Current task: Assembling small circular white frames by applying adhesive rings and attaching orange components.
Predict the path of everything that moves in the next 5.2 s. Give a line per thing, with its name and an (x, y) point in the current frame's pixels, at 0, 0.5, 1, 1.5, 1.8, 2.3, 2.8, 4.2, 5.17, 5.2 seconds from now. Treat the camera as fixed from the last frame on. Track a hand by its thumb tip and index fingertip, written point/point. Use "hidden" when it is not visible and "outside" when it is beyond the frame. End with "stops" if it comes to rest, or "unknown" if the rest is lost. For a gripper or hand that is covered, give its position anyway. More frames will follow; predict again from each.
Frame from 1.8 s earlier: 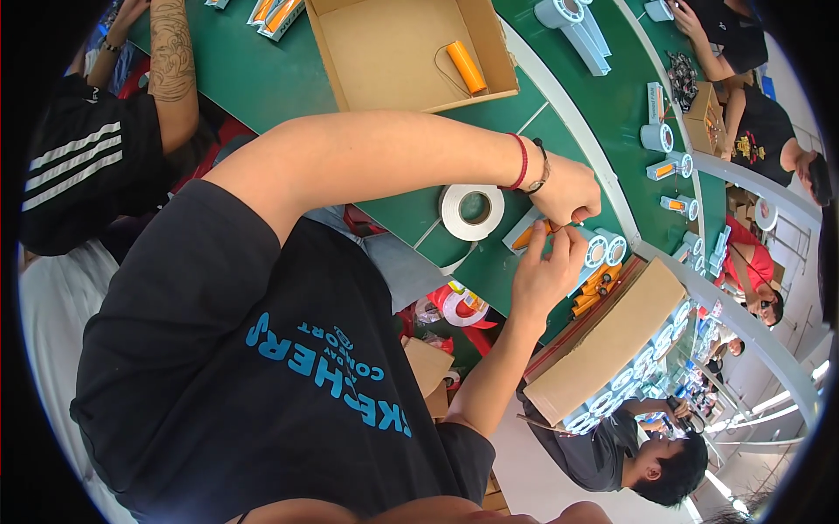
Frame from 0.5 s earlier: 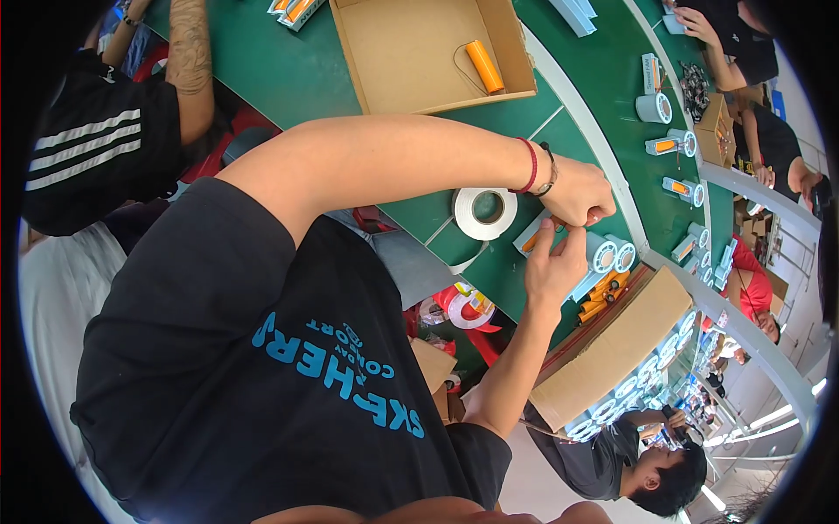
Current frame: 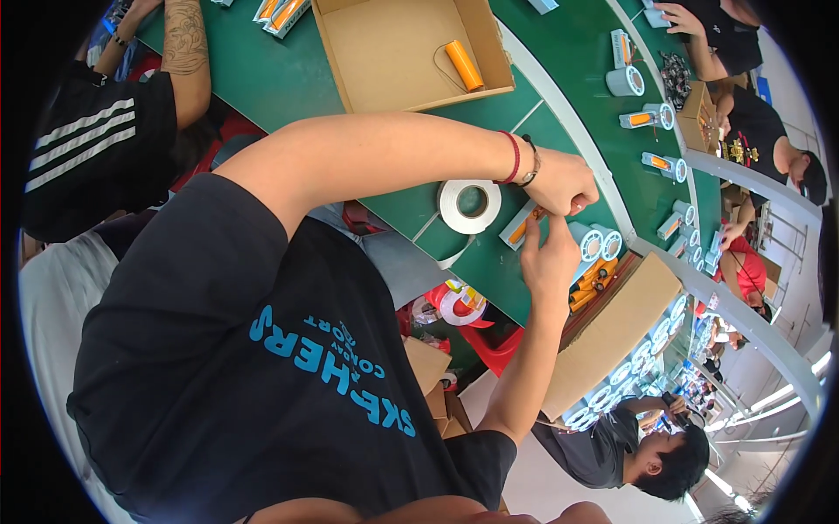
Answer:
light blue fan housing: (523, 223) (524, 223) (541, 230) (546, 18) outside outside outside hidden hidden hidden
orange cylindrical battery: (522, 229) (523, 229) (537, 238) (548, 23) (544, 4) (544, 4) (544, 4) hidden hidden hidden
light blue fan housing: (541, 5) (541, 5) (541, 5) (541, 5) (541, 5) outside (563, 166) (575, 221) stops
light blue fan housing: (568, 7) (568, 7) (568, 7) (568, 7) (568, 7) (596, 124) (601, 180) (598, 227) stops
white adhesive tape roll: (469, 203) (469, 203) (469, 203) (469, 203) (469, 203) (469, 203) (469, 203) (540, 293) (566, 283) (566, 281)
left hand: (560, 204)/(563, 207) (561, 209)/(566, 207) (569, 215)/(576, 209) (558, 16)/(562, 10) outside outside (549, 230)/(557, 231) (521, 314)/(528, 300) (542, 320)/(555, 299) (542, 319)/(555, 299)
right hand: (532, 216)/(544, 205) (532, 219)/(544, 210) (555, 243)/(573, 239) (539, 241)/(541, 238) (534, 240)/(534, 237) (538, 242)/(538, 237) (514, 247)/(524, 247) (540, 314)/(554, 308) (514, 333)/(516, 335) (513, 335)/(516, 336)

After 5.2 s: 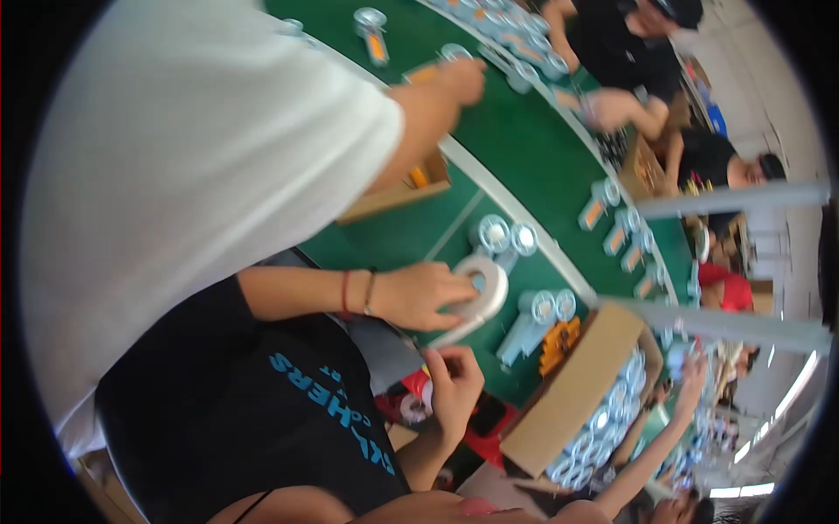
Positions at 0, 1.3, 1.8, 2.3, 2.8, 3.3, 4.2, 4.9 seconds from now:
white adhesive tape roll: (477, 288) (453, 287) (476, 295) (489, 297) (490, 288) (487, 279) (485, 278) (493, 281)
orange cylindrical battery: hidden (569, 352) (501, 331) (510, 345) (510, 339) (511, 329) (503, 321) (514, 322)
left hand: (454, 325)/(464, 302) (441, 320)/(445, 300) (455, 335)/(463, 314) (463, 332)/(477, 315) (466, 317)/(481, 305) (460, 302)/(472, 296) (459, 298)/(466, 294) (465, 312)/(469, 304)
right hand: (433, 354)/(438, 358) (575, 368)/(576, 370) (520, 333)/(507, 328) (550, 344)/(526, 331) (543, 333)/(529, 320) (539, 318)/(533, 314) (506, 315)/(518, 307) (537, 309)/(540, 305)

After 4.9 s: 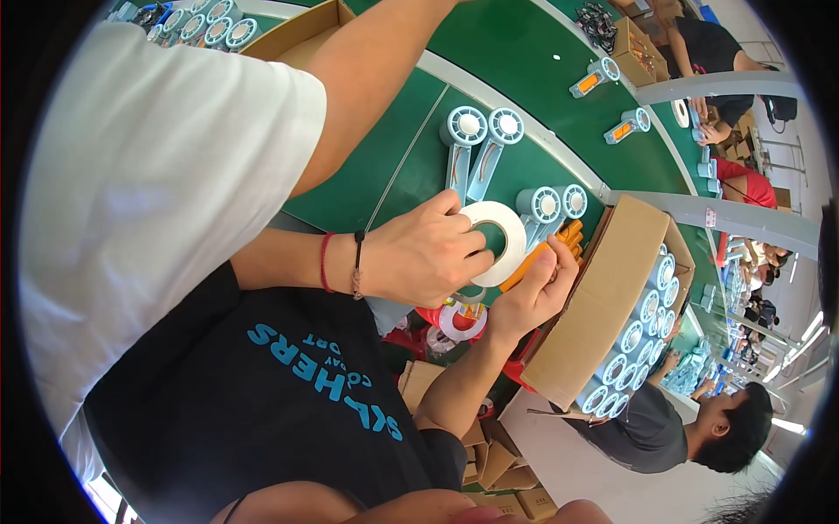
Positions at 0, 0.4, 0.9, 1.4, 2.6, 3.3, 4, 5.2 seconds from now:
light blue fan housing: (460, 147) (460, 147) (460, 147) (460, 147) (460, 156) (480, 187) (454, 201) (457, 211)
light blue fan housing: (496, 144) (496, 144) (496, 144) (496, 144) (496, 144) (512, 153) (504, 149) (504, 149)
white adhesive tape roll: (490, 242) (488, 260) (480, 287) (457, 375) (381, 202) stops
orange cylindrical battery: (523, 269) (529, 290) (536, 310) (591, 294) (517, 272) (497, 275) (495, 269) (462, 225)
left hand: (461, 272)/(462, 263) (470, 302)/(464, 283) (481, 327)/(456, 299) (446, 391)/(438, 363) (513, 82)/(518, 74) (464, 186)/(468, 184) (476, 190)/(478, 186) (483, 194)/(479, 188)
right hand: (549, 250)/(548, 236) (555, 260)/(556, 255) (563, 288)/(572, 300) (619, 297)/(612, 296) (550, 264)/(535, 240) (530, 262)/(516, 240) (522, 260)/(521, 242) (457, 215)/(480, 206)

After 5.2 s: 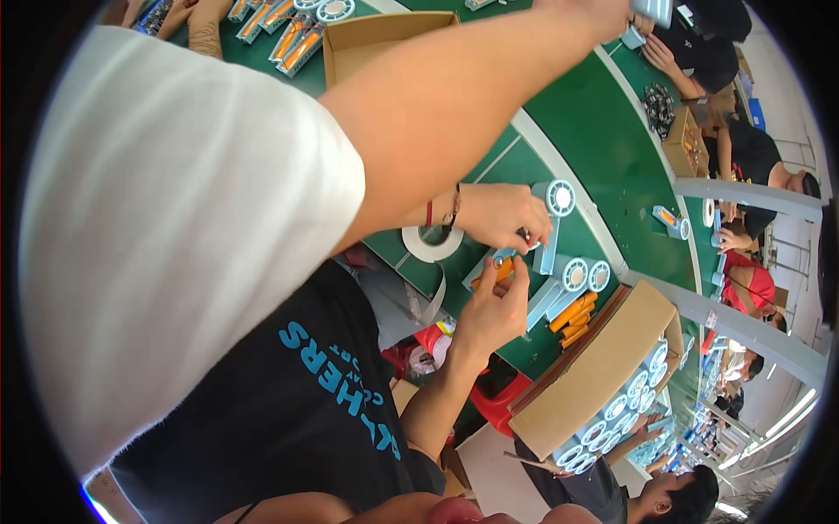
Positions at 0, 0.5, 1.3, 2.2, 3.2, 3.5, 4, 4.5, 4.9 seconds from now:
light blue fan housing: (493, 259) (499, 256) (524, 232) (497, 257) (491, 262) (491, 266) (496, 269) (519, 238) (519, 238)
orange cylindrical battery: (496, 274) (499, 278) (541, 310) (507, 288) (493, 280) (498, 287) (525, 314) (526, 300) (517, 300)
left hand: (523, 251)/(520, 244) (522, 249)/(520, 244) (502, 317)/(527, 294) (504, 246)/(506, 250) (509, 248)/(511, 254) (509, 248)/(509, 254) (507, 252)/(513, 256) (497, 293)/(514, 289) (486, 297)/(504, 290)
right hand: (494, 263)/(517, 261) (499, 269)/(520, 268) (551, 325)/(560, 308) (510, 285)/(534, 283) (496, 271)/(518, 269) (501, 278)/(521, 278) (523, 311)/(548, 321) (535, 307)/(551, 310) (526, 307)/(540, 312)

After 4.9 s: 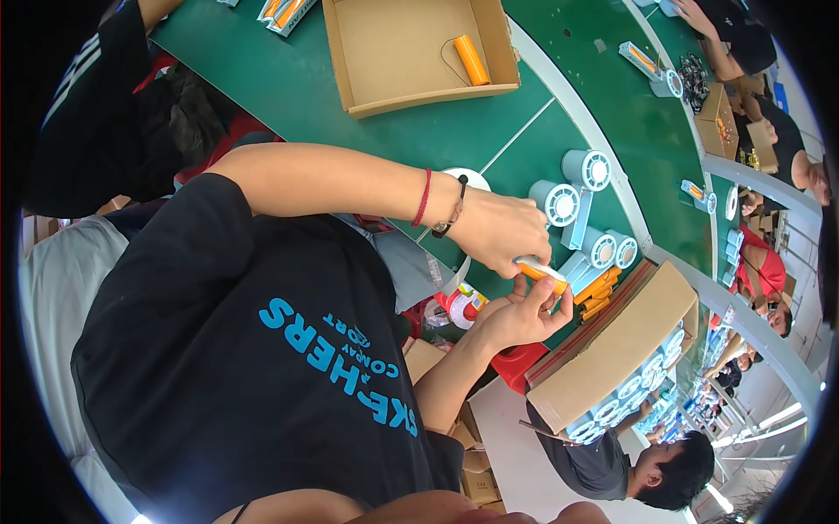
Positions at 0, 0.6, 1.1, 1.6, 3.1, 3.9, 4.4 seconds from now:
light blue fan housing: (549, 212) (549, 212) (515, 242) (516, 243) (512, 243) stops
orange cylindrical battery: (543, 275) (552, 267) (536, 272) (523, 265) (511, 256) stops
left hand: (512, 272)/(530, 264) (531, 246)/(547, 241) (540, 240)/(538, 233) (541, 238)/(540, 235) (542, 239)/(538, 238) (544, 240)/(544, 238) (546, 238)/(550, 237)
right hand: (552, 282)/(565, 286) (559, 273)/(581, 272) (532, 270)/(565, 266) (518, 262)/(549, 256) (523, 252)/(530, 240) (519, 243)/(534, 243) (521, 246)/(535, 238)

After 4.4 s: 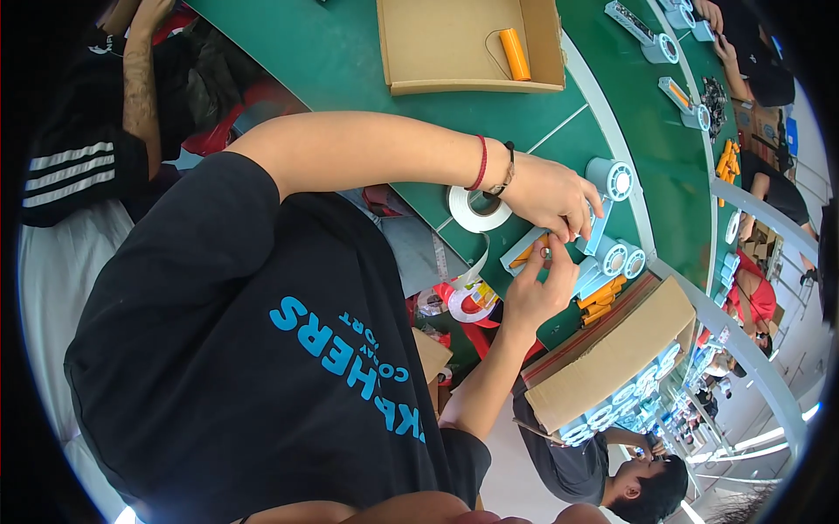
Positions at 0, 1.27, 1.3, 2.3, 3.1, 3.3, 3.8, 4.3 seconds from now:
light blue fan housing: (530, 244) (531, 248) (530, 248) (532, 249) (534, 245) (591, 220) (610, 52) (610, 52)
white adhesive tape roll: (480, 202) (480, 202) (480, 202) (480, 202) (480, 202) (480, 202) (480, 208) (521, 224)
orange cylindrical battery: (527, 254) (529, 256) (529, 256) (528, 258) (528, 252) (583, 225) (610, 59) (610, 59)
left hand: (565, 240)/(569, 240) (562, 242)/(566, 241) (562, 242)/(565, 240) (566, 247)/(583, 240) (555, 242)/(583, 238) (613, 199)/(643, 196) (646, 55)/(656, 35) (484, 233)/(499, 226)
right hand: (539, 244)/(554, 239) (525, 269)/(548, 242) (524, 269)/(548, 241) (522, 266)/(548, 238) (523, 269)/(540, 254) (540, 282)/(553, 278) (456, 225)/(510, 220) (517, 243)/(551, 239)

